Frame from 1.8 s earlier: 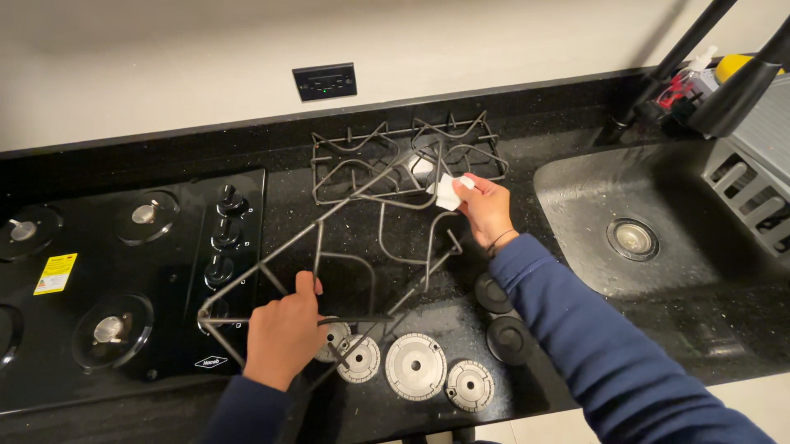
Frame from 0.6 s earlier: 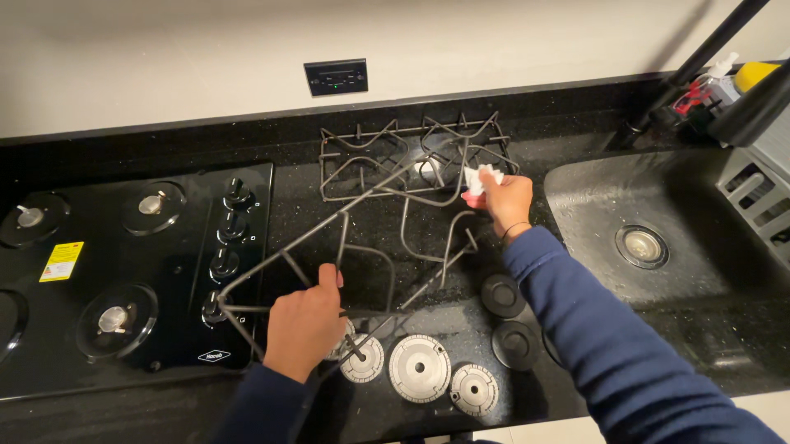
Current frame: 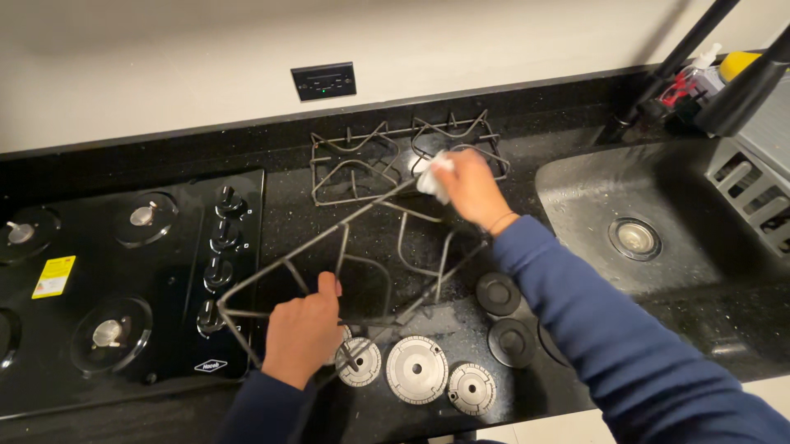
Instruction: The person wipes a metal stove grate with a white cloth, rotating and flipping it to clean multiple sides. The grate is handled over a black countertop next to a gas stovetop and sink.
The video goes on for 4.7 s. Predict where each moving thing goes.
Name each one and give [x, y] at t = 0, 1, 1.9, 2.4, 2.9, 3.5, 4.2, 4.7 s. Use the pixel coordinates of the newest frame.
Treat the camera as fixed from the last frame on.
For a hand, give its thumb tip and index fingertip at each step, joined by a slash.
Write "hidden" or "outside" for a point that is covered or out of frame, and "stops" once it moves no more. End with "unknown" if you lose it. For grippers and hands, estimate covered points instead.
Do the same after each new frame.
dark metal stove grate: [364, 265] [372, 258] [384, 246] [383, 248] [388, 254] [382, 259] [386, 257] [364, 216]
crumpled white cloth: [434, 176] [427, 170] [437, 164] [423, 177] [358, 222] [370, 241] [393, 252] [495, 225]
left hand: [326, 303]/[328, 295] [334, 298]/[333, 291] [345, 302]/[344, 279] [345, 276]/[342, 263] [355, 288]/[349, 267] [343, 286]/[339, 270] [352, 290]/[349, 275] [340, 291]/[327, 275]
right hand: [436, 165]/[436, 168] [427, 164]/[425, 155] [444, 180]/[437, 158] [422, 173]/[422, 160] [367, 215]/[381, 214] [377, 246]/[375, 238] [397, 255]/[401, 250] [505, 221]/[501, 205]

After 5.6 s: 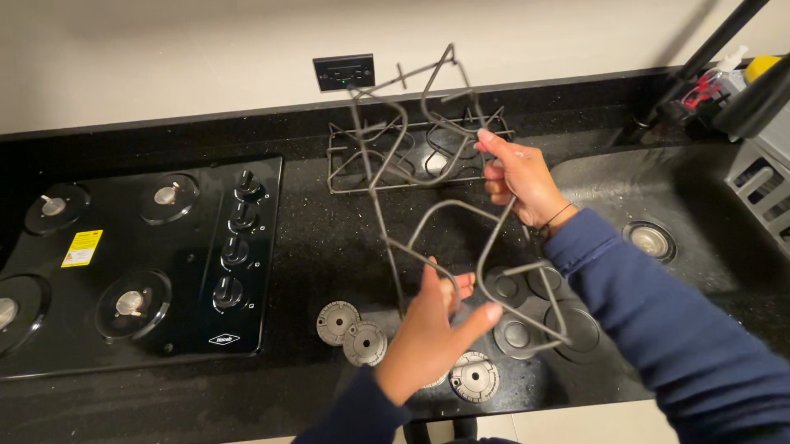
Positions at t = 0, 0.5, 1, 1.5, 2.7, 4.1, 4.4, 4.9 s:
dark metal stove grate: [444, 203] [450, 212] [450, 207] [378, 207] [362, 234] [365, 242] [366, 244] [359, 244]
crumpled white cloth: [494, 171] [487, 142] [459, 144] [503, 109] [431, 224] [407, 231] [407, 226] [454, 174]
left hand: [497, 309]/[450, 270] [372, 237]/[394, 145] [384, 213]/[410, 174] [312, 229]/[336, 187] [304, 253]/[314, 212] [314, 264]/[327, 220] [314, 266]/[325, 225] [305, 273]/[318, 230]
right hand: [481, 132]/[477, 150] [441, 144]/[444, 141] [430, 162]/[429, 162] [504, 82]/[509, 88] [449, 222]/[435, 221] [403, 244]/[411, 238] [402, 236]/[414, 246] [453, 178]/[457, 165]

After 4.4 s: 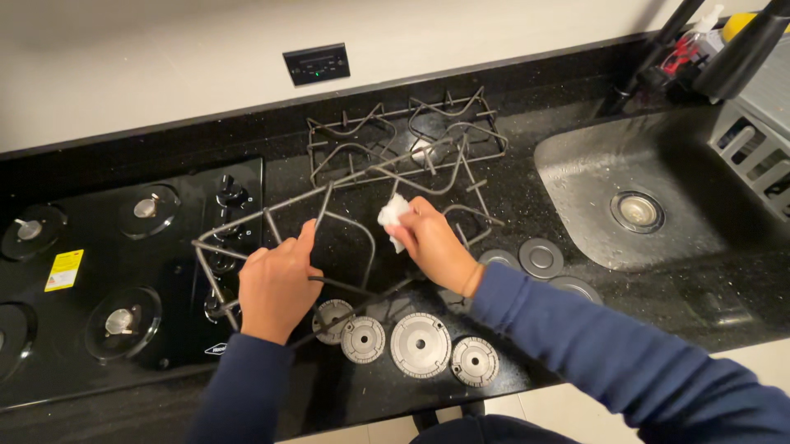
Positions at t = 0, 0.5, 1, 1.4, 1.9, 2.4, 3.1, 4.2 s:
dark metal stove grate: [355, 241] [348, 241] [350, 246] [350, 246] [348, 247] [349, 249] [351, 262] [339, 257]
crumpled white cloth: [395, 218] [438, 161] [414, 182] [418, 192] [420, 177] [420, 169] [412, 222] [460, 184]
left hand: [303, 267]/[311, 225] [295, 276]/[304, 231] [295, 282]/[305, 237] [295, 281]/[306, 235] [291, 283]/[305, 237] [295, 281]/[309, 237] [301, 289]/[317, 241] [262, 289]/[284, 246]
right hand: [390, 229]/[404, 238] [437, 166]/[440, 152] [417, 180]/[421, 192] [411, 190]/[410, 180] [415, 172]/[431, 169] [407, 149]/[430, 163] [425, 225]/[412, 210] [480, 187]/[456, 177]

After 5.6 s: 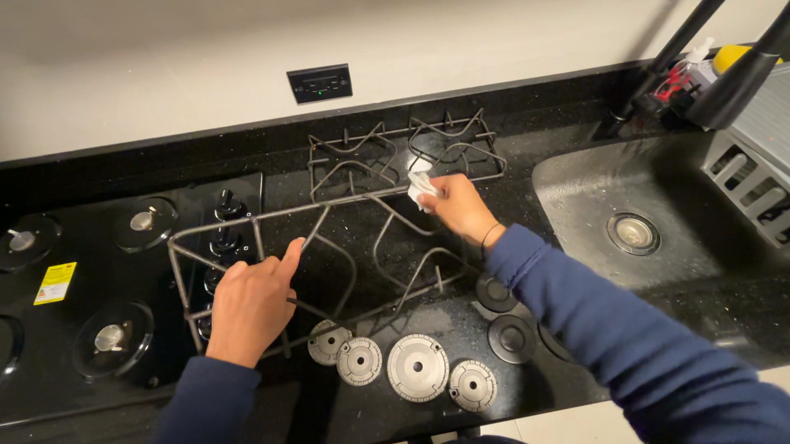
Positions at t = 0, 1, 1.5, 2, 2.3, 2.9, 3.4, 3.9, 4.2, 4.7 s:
dark metal stove grate: [331, 259] [313, 258] [315, 256] [314, 256] [318, 251] [317, 249] [318, 251] [327, 257] stops
crumpled white cloth: [421, 189] [456, 224] [428, 265] [439, 254] [433, 211] [435, 208] [441, 210] [458, 204] [438, 211] [451, 209]
left hand: [282, 289]/[296, 244] [270, 280]/[277, 235] [273, 283]/[277, 235] [274, 285]/[279, 239] [270, 276]/[281, 232] [269, 272]/[277, 231] [268, 274]/[278, 232] [279, 279]/[287, 238] [283, 274]/[291, 231] [282, 273]/[294, 231]
right hand: [416, 197]/[421, 190] [461, 225]/[461, 235] [427, 267]/[430, 274] [449, 257]/[446, 253] [442, 212]/[432, 206] [445, 211]/[435, 202] [443, 210]/[440, 206] [470, 214]/[462, 202] [450, 219]/[441, 213] [457, 218]/[450, 208]

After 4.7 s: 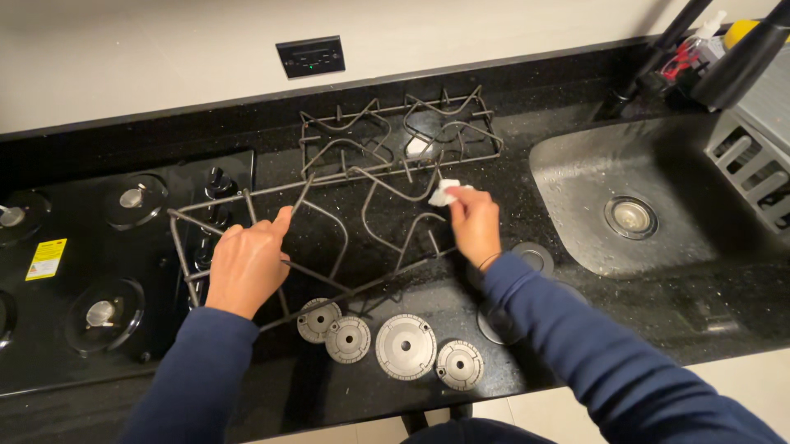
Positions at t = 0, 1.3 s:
dark metal stove grate: [321, 237] [359, 224]
crumpled white cloth: [447, 192] [498, 221]
left hand: [275, 255]/[286, 213] [311, 229]/[326, 194]
right hand: [453, 201]/[446, 192] [479, 238]/[484, 207]

